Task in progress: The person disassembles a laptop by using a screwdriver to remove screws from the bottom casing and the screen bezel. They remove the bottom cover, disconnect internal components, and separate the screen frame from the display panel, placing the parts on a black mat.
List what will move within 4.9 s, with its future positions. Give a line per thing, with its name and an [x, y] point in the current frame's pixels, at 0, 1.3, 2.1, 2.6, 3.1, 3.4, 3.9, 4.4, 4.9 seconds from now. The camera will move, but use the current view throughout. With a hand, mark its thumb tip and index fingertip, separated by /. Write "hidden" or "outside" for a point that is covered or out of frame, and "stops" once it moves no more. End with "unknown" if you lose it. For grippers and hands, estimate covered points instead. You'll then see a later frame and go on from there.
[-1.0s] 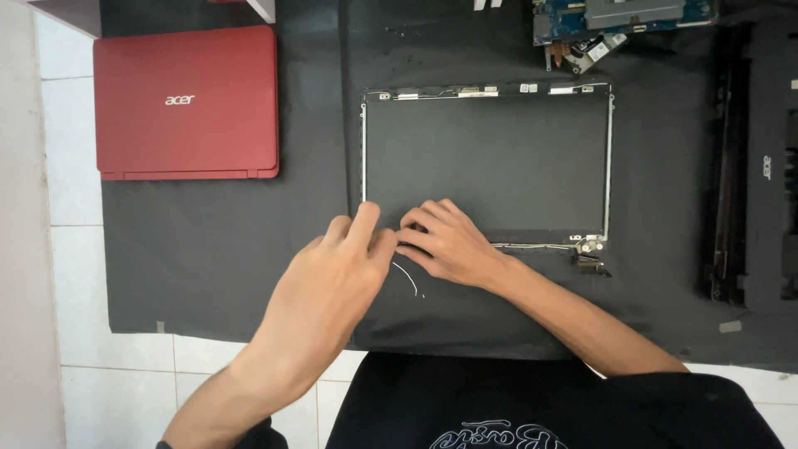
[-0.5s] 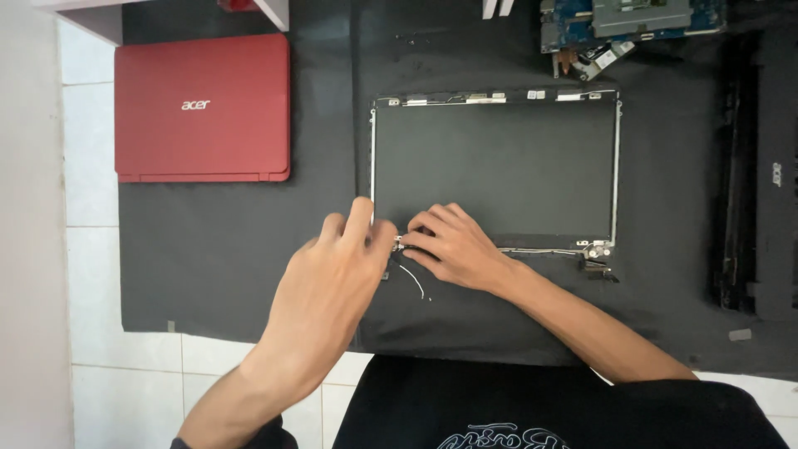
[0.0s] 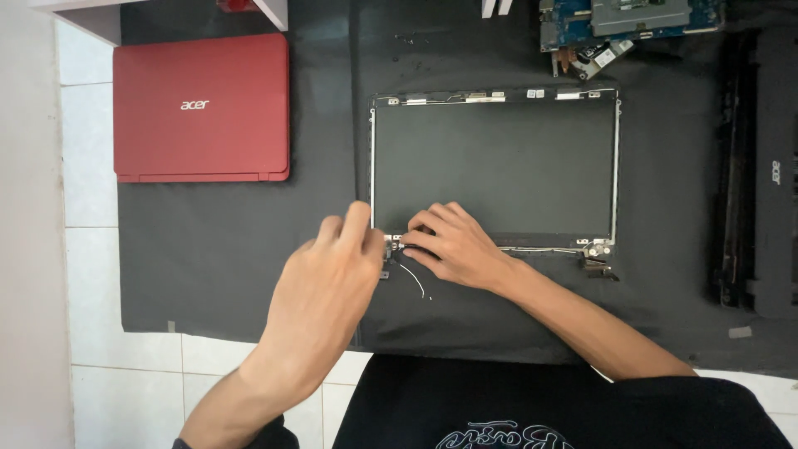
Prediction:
black-handled screwdriver: hidden [371, 245] [313, 198] [304, 197] [308, 197] [307, 198] [308, 196] [313, 196] [331, 208]
left hand: [347, 272]/[359, 248] [357, 254]/[336, 254] [291, 229]/[296, 235] [292, 231]/[301, 240] [297, 228]/[304, 238] [298, 229]/[304, 239] [298, 228]/[306, 237] [300, 228]/[309, 237] [304, 235]/[305, 237]
right hand: [408, 255]/[408, 243] [415, 252]/[416, 240] [416, 243]/[411, 236] [419, 233]/[413, 224] [421, 237]/[419, 229] [420, 238]/[420, 230] [379, 170]/[378, 165] [340, 66]/[333, 64] [406, 229]/[401, 207]

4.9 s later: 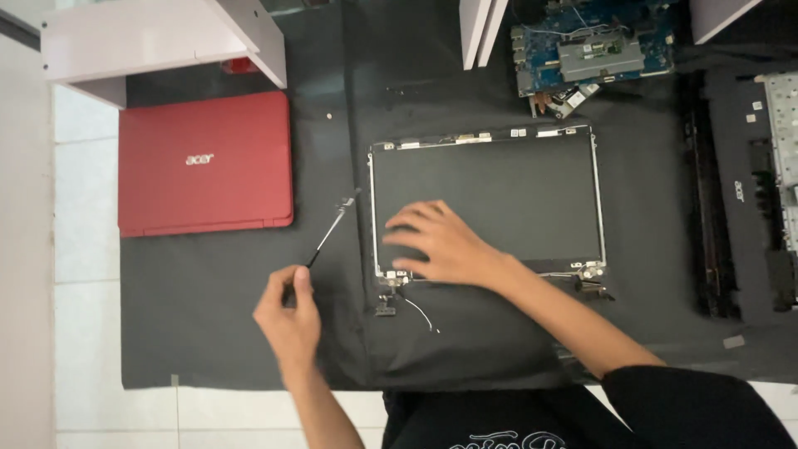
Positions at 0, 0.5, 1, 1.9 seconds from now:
black-handled screwdriver: [323, 242] [335, 286] [339, 289] hidden
left hand: [298, 270]/[299, 272] [317, 293]/[306, 292] [327, 296]/[317, 298] [345, 299]/[353, 279]
right hand: [397, 258]/[391, 237] [401, 285]/[395, 272] stops

